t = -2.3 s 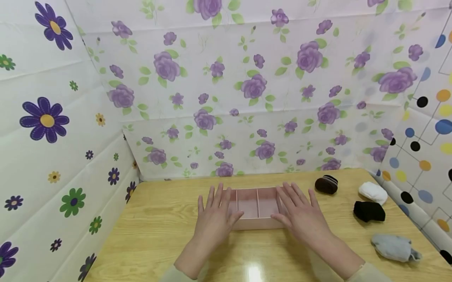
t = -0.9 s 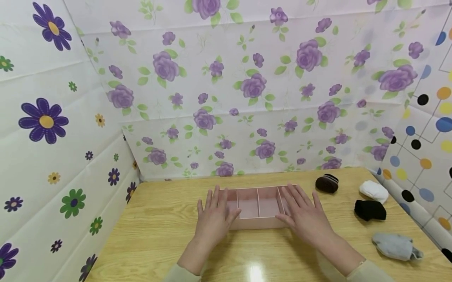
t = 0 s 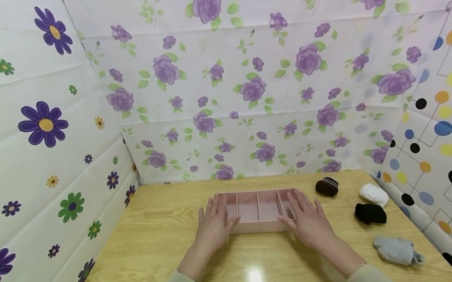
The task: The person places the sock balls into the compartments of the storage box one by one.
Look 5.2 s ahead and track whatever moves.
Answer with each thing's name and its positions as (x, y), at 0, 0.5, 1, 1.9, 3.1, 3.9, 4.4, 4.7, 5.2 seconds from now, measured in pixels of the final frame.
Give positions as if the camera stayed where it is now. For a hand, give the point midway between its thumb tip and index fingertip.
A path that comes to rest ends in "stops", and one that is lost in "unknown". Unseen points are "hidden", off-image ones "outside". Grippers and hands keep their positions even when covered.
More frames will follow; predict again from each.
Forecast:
pink storage box with four compartments: (258, 211) (254, 211) (248, 210) stops
left hand: (228, 202) (227, 202) (220, 202) stops

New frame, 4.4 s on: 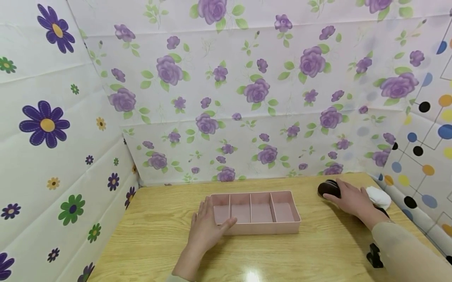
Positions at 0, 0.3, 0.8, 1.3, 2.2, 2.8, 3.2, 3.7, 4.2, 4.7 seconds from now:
dark brown striped sock ball: (329, 189) (329, 189) (326, 192) (324, 192) (319, 191) (309, 189) (297, 194) (286, 200) (286, 211) (286, 212)
right hand: (325, 186) (325, 187) (323, 189) (318, 190) (313, 190) (299, 187) (289, 192) (277, 198) (276, 200) (284, 204)

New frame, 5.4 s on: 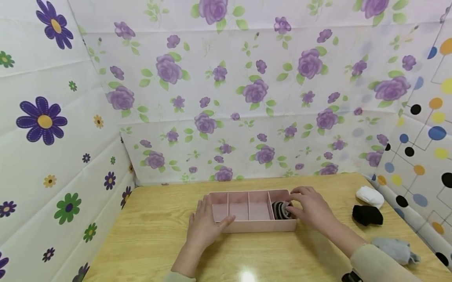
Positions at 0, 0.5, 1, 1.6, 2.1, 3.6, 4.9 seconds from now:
light gray sock ball: (394, 251) (394, 251) (394, 251) (394, 251) (383, 246) (365, 244) (332, 218)
right hand: (283, 203) (303, 201) (327, 208) (354, 222) (358, 234) (350, 242) (320, 215)

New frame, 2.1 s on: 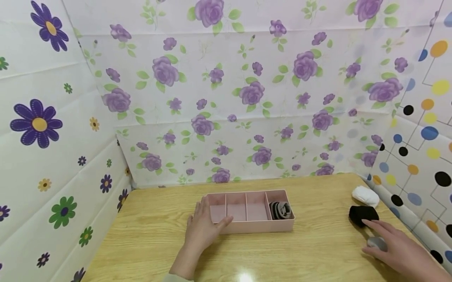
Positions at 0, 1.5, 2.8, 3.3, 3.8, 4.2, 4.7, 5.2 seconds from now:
light gray sock ball: (378, 244) (361, 243) (328, 218) (328, 219) (327, 217) (326, 215) (319, 202) (303, 197)
right hand: (355, 234) (347, 241) (317, 216) (315, 216) (314, 215) (314, 212) (308, 199) (294, 194)

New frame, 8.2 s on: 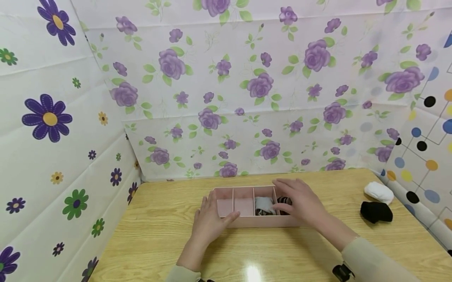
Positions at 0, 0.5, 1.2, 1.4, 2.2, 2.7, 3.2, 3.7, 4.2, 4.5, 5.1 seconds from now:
black sock ball: (376, 211) (376, 211) (376, 211) (376, 211) (376, 211) (376, 211) (376, 211) (372, 212) (373, 214) (368, 216) (368, 217)
right hand: (270, 193) (288, 190) (307, 190) (314, 190) (334, 192) (345, 195) (353, 200) (355, 204) (358, 207) stops

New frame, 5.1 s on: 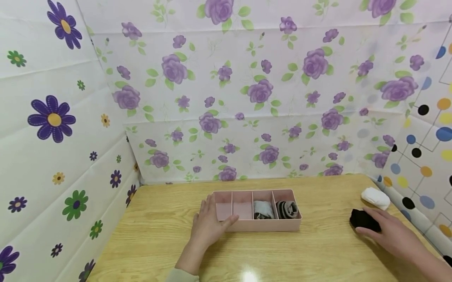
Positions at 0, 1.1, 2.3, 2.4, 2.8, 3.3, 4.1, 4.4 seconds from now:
black sock ball: (364, 221) (355, 218) (313, 193) (308, 191) (282, 190) (255, 196) (245, 207) (242, 208)
right hand: (353, 214) (344, 213) (304, 190) (298, 188) (273, 188) (249, 194) (240, 200) (243, 198)

